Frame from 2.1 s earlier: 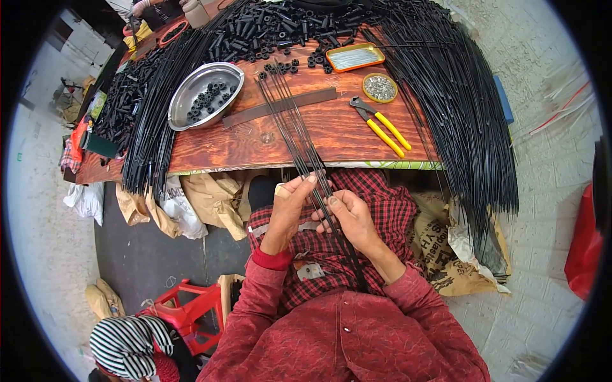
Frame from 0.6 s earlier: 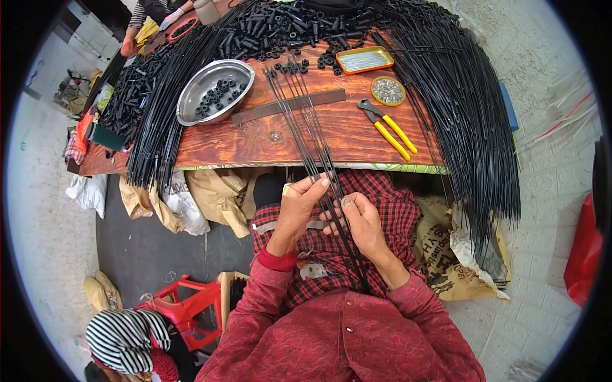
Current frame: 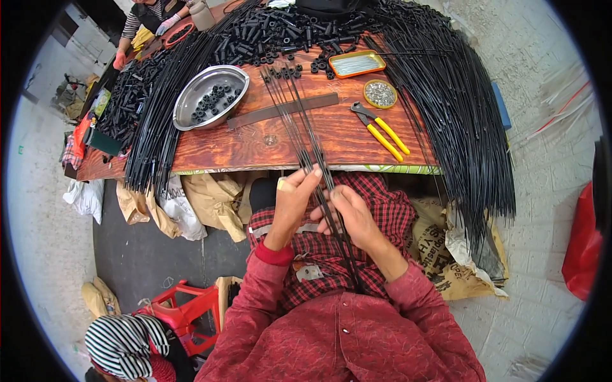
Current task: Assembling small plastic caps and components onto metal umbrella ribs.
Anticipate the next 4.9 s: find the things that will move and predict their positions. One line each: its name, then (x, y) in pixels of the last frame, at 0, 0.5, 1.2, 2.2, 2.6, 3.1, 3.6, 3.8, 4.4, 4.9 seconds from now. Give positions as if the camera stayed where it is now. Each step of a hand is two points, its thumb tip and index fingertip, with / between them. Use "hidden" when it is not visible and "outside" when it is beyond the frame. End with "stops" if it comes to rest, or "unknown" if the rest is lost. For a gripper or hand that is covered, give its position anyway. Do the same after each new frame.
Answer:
bundle of black umbrella ribs: (317, 174) (331, 181) (320, 160) (319, 119) (323, 144) (307, 117) (283, 118) (282, 127) (311, 105) (302, 124)
left hand: (318, 172)/(326, 172) (294, 171)/(286, 148) (320, 164)/(330, 134) (303, 94)/(320, 69) (295, 115)/(309, 104) (297, 68)/(304, 55) (287, 87)/(296, 75) (282, 94)/(293, 80) (277, 88)/(283, 78) (273, 102)/(282, 85)
right hand: (335, 190)/(325, 199) (334, 187)/(326, 202) (327, 161)/(312, 176) (323, 141)/(306, 161) (325, 157)/(317, 168) (311, 174)/(306, 179) (305, 169)/(299, 177) (308, 182)/(304, 189) (321, 148)/(310, 165) (319, 193)/(313, 205)

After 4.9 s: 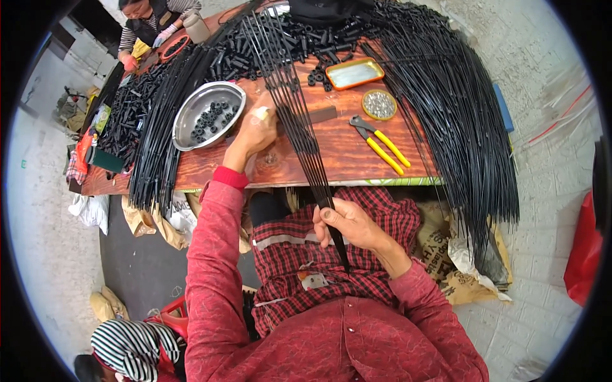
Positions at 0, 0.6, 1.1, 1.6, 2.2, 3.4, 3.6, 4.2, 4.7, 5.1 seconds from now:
bundle of black umbrella ribs: (303, 139) (329, 149) (319, 152) (293, 150) (293, 167) (301, 178) (301, 175) (312, 155) (305, 149) (297, 146)
left hand: (275, 115)/(283, 98) (326, 220)/(326, 198) (304, 300)/(305, 296) (355, 295)/(376, 284) (294, 165)/(303, 131) (321, 192)/(333, 156) (323, 192)/(335, 158) (322, 190)/(325, 152) (308, 192)/(306, 139) (288, 155)/(294, 133)
right hand: (322, 209)/(317, 220) (340, 189)/(333, 202) (324, 183)/(317, 195) (303, 189)/(298, 197) (310, 209)/(307, 214) (314, 198)/(310, 186) (316, 198)/(314, 184) (299, 164)/(306, 133) (294, 173)/(289, 165) (291, 171)/(301, 158)

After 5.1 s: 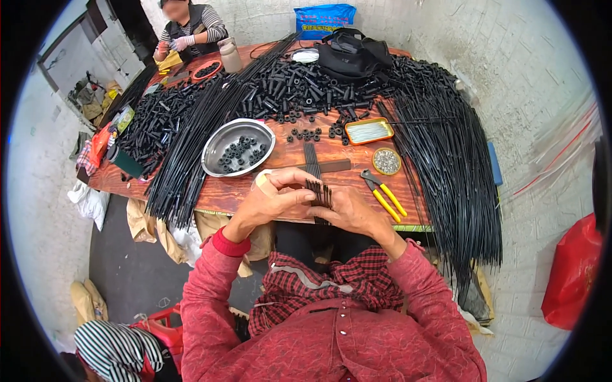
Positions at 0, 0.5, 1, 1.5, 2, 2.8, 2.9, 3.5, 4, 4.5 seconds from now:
thin silver wire: hidden hidden hidden hidden hidden (361, 125) (361, 125) (333, 177) (329, 180) (320, 181)
left hand: (312, 200)/(318, 182) (314, 206)/(322, 187) (318, 199)/(325, 184) (315, 199)/(322, 185) (316, 192)/(321, 181) (321, 193)/(327, 180) (321, 191)/(327, 179) stops
right hand: (310, 212)/(318, 202) (308, 213)/(311, 192) (305, 215)/(310, 198) (302, 217)/(308, 201) (365, 139)/(364, 136) (362, 126)/(363, 124) (361, 125)/(361, 123) (340, 182)/(335, 172) (337, 182)/(339, 171) (331, 184)/(333, 173)

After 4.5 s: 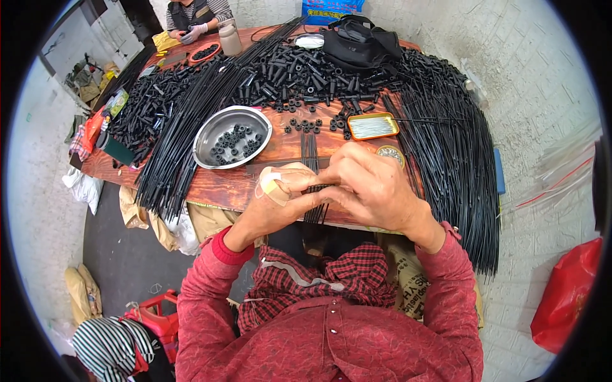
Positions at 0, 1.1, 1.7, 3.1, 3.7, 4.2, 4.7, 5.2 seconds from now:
bundle of black umbrella ribs: (314, 193) (315, 195) (319, 201) (309, 205) (308, 209) stops
thin silver wire: (318, 185) (312, 186) (313, 182) (303, 219) (290, 258) (290, 273) (295, 269) (301, 279)
left hand: (323, 196)/(324, 184) (326, 200)/(326, 186) (332, 223)/(328, 217) (320, 219)/(327, 198) (307, 207)/(322, 185) (314, 214)/(323, 186) (324, 222)/(324, 184) (308, 206)/(325, 185)
right hand: (330, 188)/(333, 178) (319, 193)/(328, 180) (318, 177)/(323, 170) (301, 228)/(297, 210) (328, 223)/(308, 199) (368, 127)/(370, 126) (366, 128)/(368, 126) (359, 120)/(356, 115)

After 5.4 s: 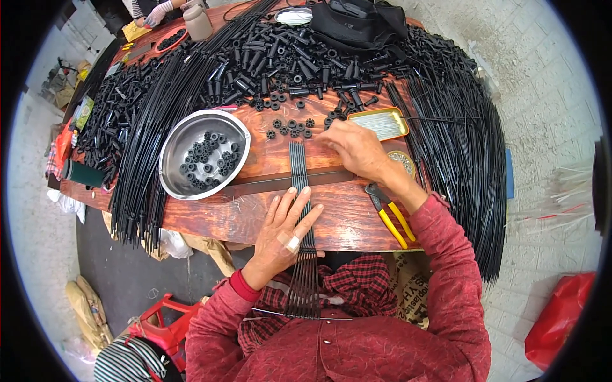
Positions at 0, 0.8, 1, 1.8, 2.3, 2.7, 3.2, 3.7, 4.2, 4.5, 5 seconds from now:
bundle of black umbrella ribs: (305, 236) (306, 238) (306, 238) (307, 238) (308, 239) (308, 240) (311, 258) (314, 269) stops
thin silver wire: (302, 317) (304, 323) (305, 324) (309, 327) (312, 330) (313, 329) (317, 344) (315, 365) (312, 367) (317, 370) (318, 373)
thin silver wire: (318, 141) (312, 144) (311, 144) (301, 142) (299, 142) (291, 141) (344, 169) hidden hidden hidden hidden
thin silver wire: hidden hidden hidden hidden hidden hidden hidden hidden hidden (368, 126) (329, 143)
left hand: (314, 236)/(322, 207) (300, 231)/(322, 207) (299, 231)/(323, 208) (300, 232)/(323, 209) (298, 233)/(324, 210) (299, 233)/(325, 211) (328, 267)/(326, 227) (332, 273)/(327, 234) stops
right hand: (334, 143)/(323, 136) (322, 148)/(310, 142) (322, 146)/(311, 142) (307, 142)/(302, 137) (307, 140)/(299, 137) (297, 135)/(291, 133) (354, 165)/(349, 162) (325, 162)/(312, 149) (374, 129)/(372, 127) (372, 126)/(373, 124) (342, 141)/(337, 139)

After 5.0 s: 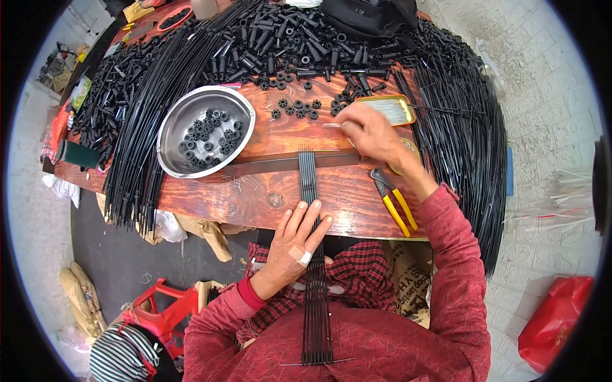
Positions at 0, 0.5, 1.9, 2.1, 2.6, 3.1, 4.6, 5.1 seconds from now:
thin silver wire: (334, 125) (334, 144) (323, 145) (321, 145) (317, 144) (314, 144) (307, 145) (308, 145)
right hand: (347, 124)/(342, 122) (342, 141)/(333, 137) (331, 147)/(319, 143) (329, 147)/(317, 143) (324, 146)/(313, 142) (324, 144)/(312, 140) (319, 143)/(310, 141) (336, 146)/(326, 136)

